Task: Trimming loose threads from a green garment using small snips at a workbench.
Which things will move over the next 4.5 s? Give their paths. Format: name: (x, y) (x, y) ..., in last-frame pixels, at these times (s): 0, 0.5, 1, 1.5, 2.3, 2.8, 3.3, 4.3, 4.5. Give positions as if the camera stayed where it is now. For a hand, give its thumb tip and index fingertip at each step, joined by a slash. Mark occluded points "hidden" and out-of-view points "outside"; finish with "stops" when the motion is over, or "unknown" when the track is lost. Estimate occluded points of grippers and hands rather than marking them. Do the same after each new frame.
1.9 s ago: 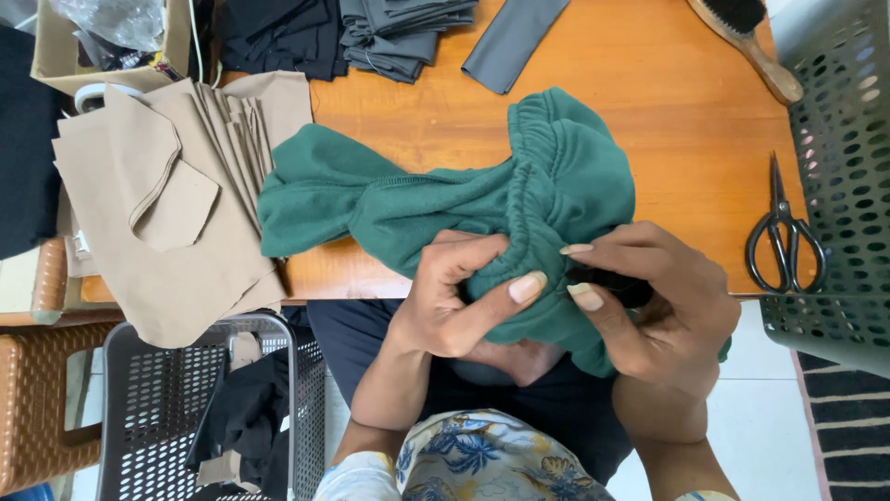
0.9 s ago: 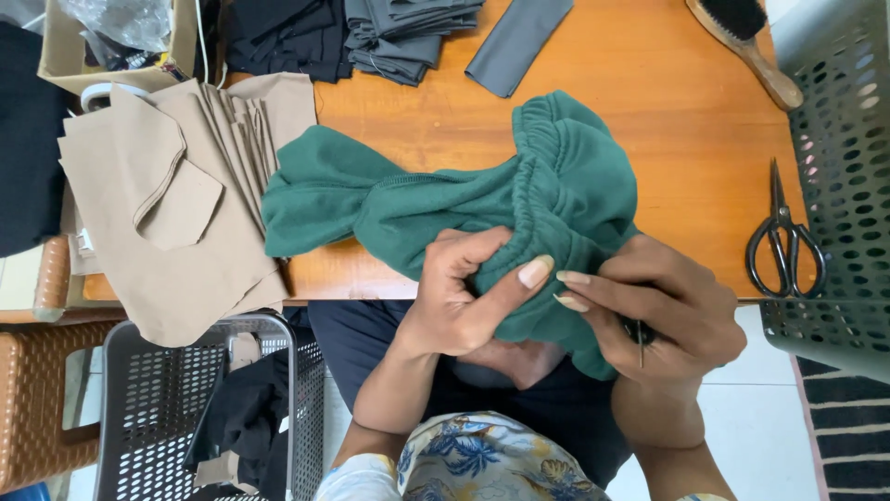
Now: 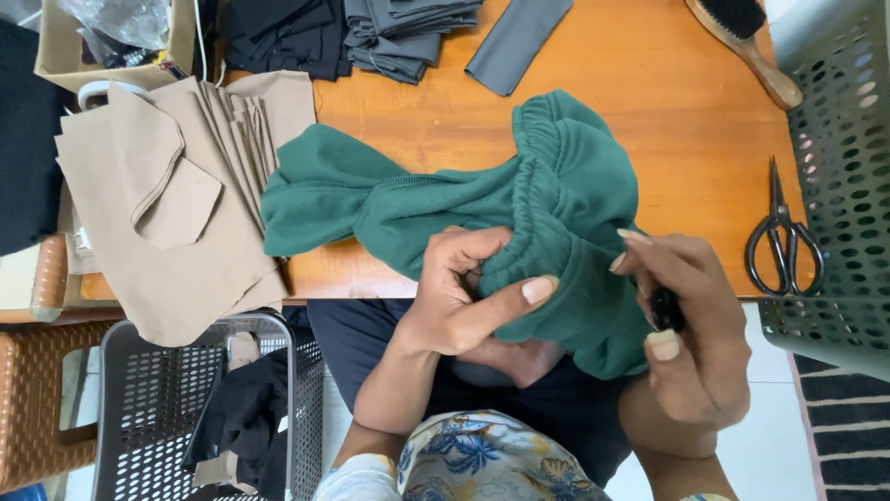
green sweatpants: (489, 209) (496, 209) (493, 210) (495, 211) (498, 213) (500, 208) (505, 208) (500, 200) (498, 191)
small black thread snips: (666, 309) (633, 317) (634, 318) (638, 326) (626, 340) (654, 418) (620, 286) (634, 241) (650, 295)
left hand: (550, 278)/(488, 293) (572, 280)/(495, 297) (573, 288)/(487, 299) (573, 288)/(498, 304) (562, 286)/(498, 304) (547, 269)/(496, 290) (540, 232)/(477, 271) (526, 251)/(523, 231) (529, 234)/(533, 223)
right hand: (660, 333)/(635, 241) (603, 320)/(618, 295) (604, 315)/(611, 294) (595, 313)/(606, 295) (569, 294)/(592, 275) (600, 449)/(581, 389) (552, 272)/(580, 265) (568, 211)/(592, 210) (580, 292)/(599, 245)

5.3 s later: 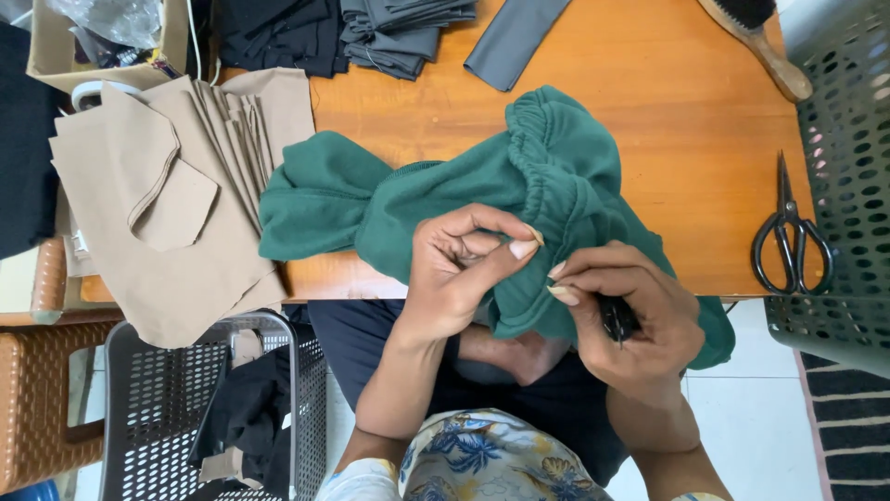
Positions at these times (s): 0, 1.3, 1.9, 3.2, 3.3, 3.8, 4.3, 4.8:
small black thread snips: (617, 319) (645, 317) (633, 298) (638, 307) (636, 308) (633, 306) (632, 310) (628, 301)
left hand: (530, 244)/(532, 244) (527, 280)/(534, 230) (574, 297)/(532, 226) (549, 292)/(548, 278) (556, 294)/(553, 283) (556, 302)/(539, 298) (549, 300)/(533, 299) (545, 300)/(526, 293)
right hand: (555, 279)/(572, 286) (579, 288)/(582, 288) (582, 259)/(584, 269) (575, 282)/(574, 303) (572, 286)/(578, 305) (564, 286)/(566, 306) (566, 289)/(567, 313) (632, 312)/(588, 276)

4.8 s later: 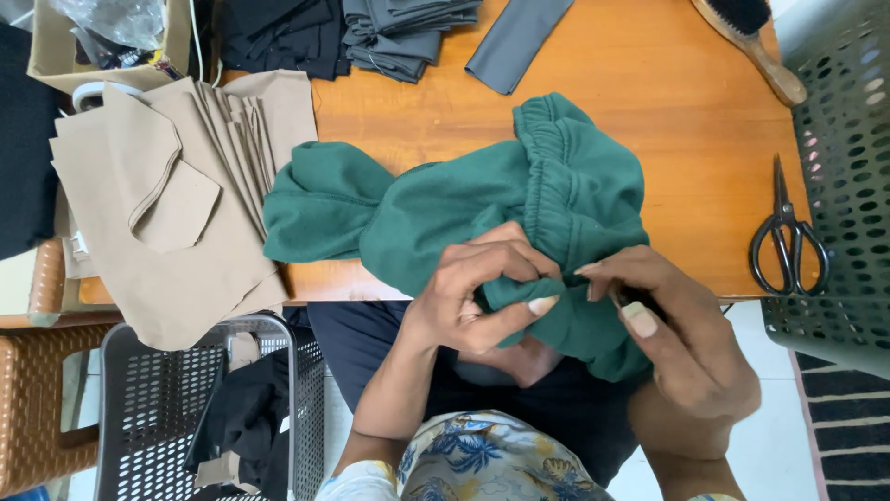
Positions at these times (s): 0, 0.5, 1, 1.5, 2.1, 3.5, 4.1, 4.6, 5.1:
green sweatpants: (498, 206) (499, 206) (497, 208) (495, 208) (496, 208) (501, 207) (496, 194) (498, 186) (528, 200)
small black thread snips: (633, 299) (626, 317) (627, 315) (629, 319) (629, 319) (692, 249) (624, 328) (645, 299) (742, 264)
left hand: (550, 299)/(531, 292) (561, 297)/(550, 291) (560, 304)/(558, 297) (558, 307)/(555, 296) (558, 305)/(553, 298) (515, 281)/(497, 272) (544, 239)/(531, 236) (537, 227)/(529, 234) (443, 243)/(471, 185)
right hand: (637, 310)/(592, 275) (602, 315)/(601, 274) (588, 311)/(589, 292) (583, 311)/(586, 296) (588, 313)/(586, 296) (626, 216)/(639, 213) (557, 293)/(578, 297) (598, 274)/(595, 284) (697, 233)/(697, 253)

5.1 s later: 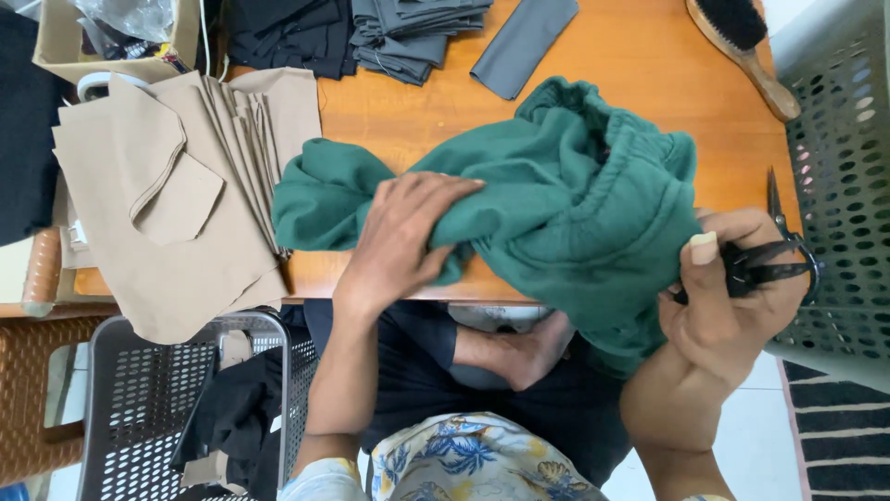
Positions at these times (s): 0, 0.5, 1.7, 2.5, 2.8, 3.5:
green sweatpants: (535, 202) (552, 188) (516, 205) (518, 187) (512, 194) (514, 198)
small black thread snips: (744, 269) (825, 237) (749, 215) (651, 341) (639, 326) (675, 364)
left hand: (449, 242)/(479, 185) (429, 145)/(446, 90) (465, 262)/(498, 254) (512, 261)/(514, 219) (509, 289)/(518, 283) (527, 293)/(549, 268)
right hand: (702, 237)/(699, 257) (792, 212)/(776, 241) (705, 193)/(705, 215) (553, 321)/(598, 273) (560, 322)/(580, 283) (583, 338)/(600, 306)

